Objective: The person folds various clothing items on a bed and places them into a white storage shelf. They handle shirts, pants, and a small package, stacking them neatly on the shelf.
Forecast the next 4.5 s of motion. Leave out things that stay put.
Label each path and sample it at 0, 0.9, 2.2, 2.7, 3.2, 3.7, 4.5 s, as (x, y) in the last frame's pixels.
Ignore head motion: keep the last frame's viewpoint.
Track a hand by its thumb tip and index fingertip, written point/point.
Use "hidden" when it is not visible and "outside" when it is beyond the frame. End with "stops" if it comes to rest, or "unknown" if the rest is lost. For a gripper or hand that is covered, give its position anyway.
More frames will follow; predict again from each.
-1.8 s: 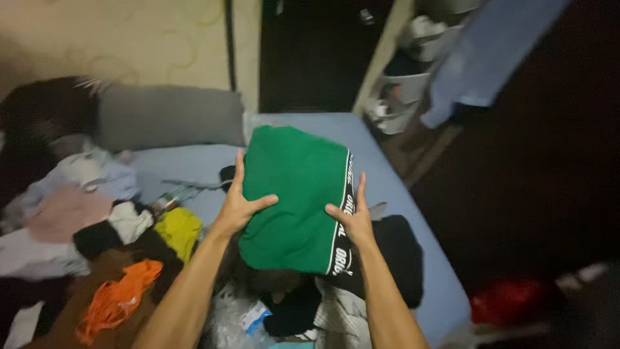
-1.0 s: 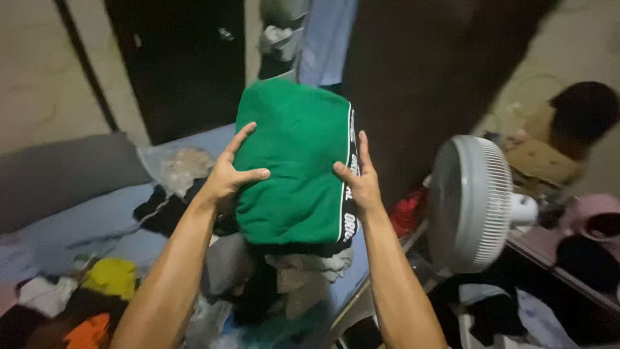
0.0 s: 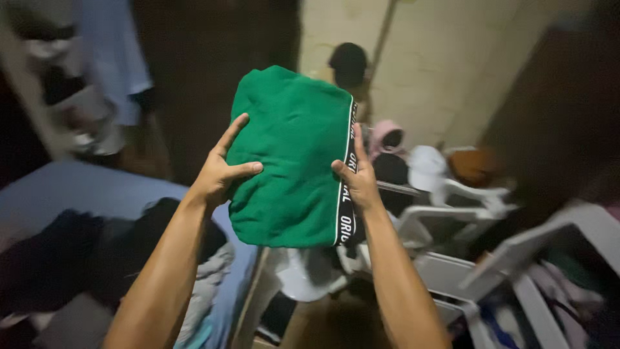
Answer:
green garment with black lettered band: (293, 160) (575, 181) outside outside outside outside hidden
left hand: (262, 172)/(250, 118) (535, 169)/(548, 127) outside outside outside outside (460, 130)/(433, 66)
right hand: (334, 164)/(355, 128) outside outside outside outside outside (503, 130)/(604, 101)

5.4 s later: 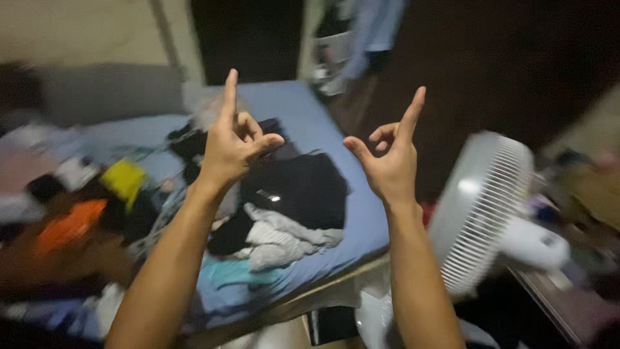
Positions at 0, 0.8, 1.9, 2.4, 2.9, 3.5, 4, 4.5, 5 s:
gray denim shorts: (229, 201) (229, 201) (206, 192) (212, 196) (202, 168) (183, 128) (199, 138) (203, 117) (210, 105)
left hand: (284, 142)/(231, 74) (156, 158)/(104, 129) (176, 173)/(153, 163) (184, 177)/(164, 166) (156, 151)/(144, 159) (147, 99)/(116, 55) (149, 87)/(143, 33) (153, 74)/(135, 8) (157, 61)/(137, 14)
right hand: (343, 143)/(428, 94) (192, 154)/(226, 117) (183, 171)/(204, 149) (186, 176)/(201, 151) (176, 145)/(201, 124) (156, 112)/(182, 73) (165, 92)/(159, 37) (165, 72)/(159, 22) (171, 53)/(169, 19)

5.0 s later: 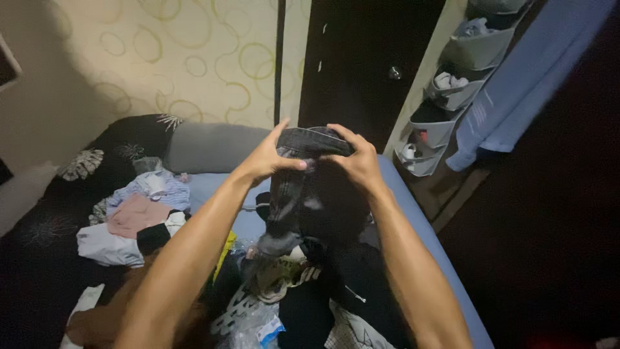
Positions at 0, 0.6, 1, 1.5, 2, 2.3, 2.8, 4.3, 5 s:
gray denim shorts: (312, 196) (317, 197) (316, 184) (321, 181) (325, 184) (328, 184) (322, 180) (314, 158) (329, 155)
left hand: (303, 168)/(286, 116) (311, 148)/(305, 99) (305, 140)/(306, 79) (286, 136)/(310, 108) (300, 134)/(317, 118) (311, 159)/(308, 95) (307, 145)/(300, 83) (297, 119)/(310, 99) (306, 147)/(317, 97)
right hand: (321, 160)/(329, 125) (331, 142)/(387, 110) (340, 142)/(369, 99) (338, 132)/(375, 97) (341, 127)/(376, 93) (330, 139)/(368, 91) (330, 161)/(360, 97) (367, 137)/(376, 112) (372, 145)/(373, 109)

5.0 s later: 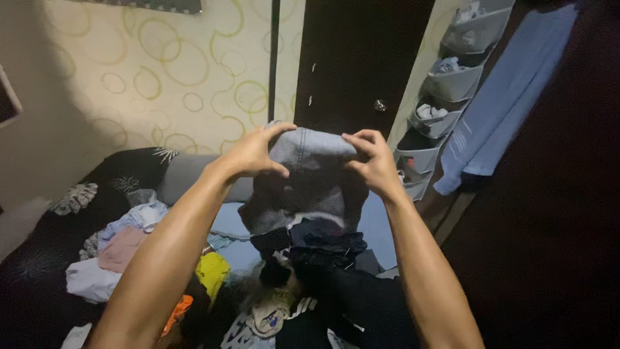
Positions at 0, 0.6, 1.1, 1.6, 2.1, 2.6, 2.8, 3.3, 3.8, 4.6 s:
gray denim shorts: (306, 180) (311, 182) (318, 188) (333, 181) (342, 192) (337, 192) (347, 196) (387, 226) outside hidden
left hand: (284, 174)/(291, 128) (298, 157)/(289, 99) (294, 177)/(301, 123) (318, 166)/(311, 120) (322, 177)/(336, 134) (320, 172)/(329, 136) (328, 174)/(336, 138) (363, 213)/(379, 164) (557, 321)/(598, 276) unknown
right hand: (345, 169)/(343, 137) (343, 161)/(381, 116) (347, 171)/(374, 109) (373, 160)/(396, 106) (387, 151)/(425, 110) (361, 208)/(413, 156) (368, 209)/(419, 155) (411, 242)/(465, 181) outside unknown

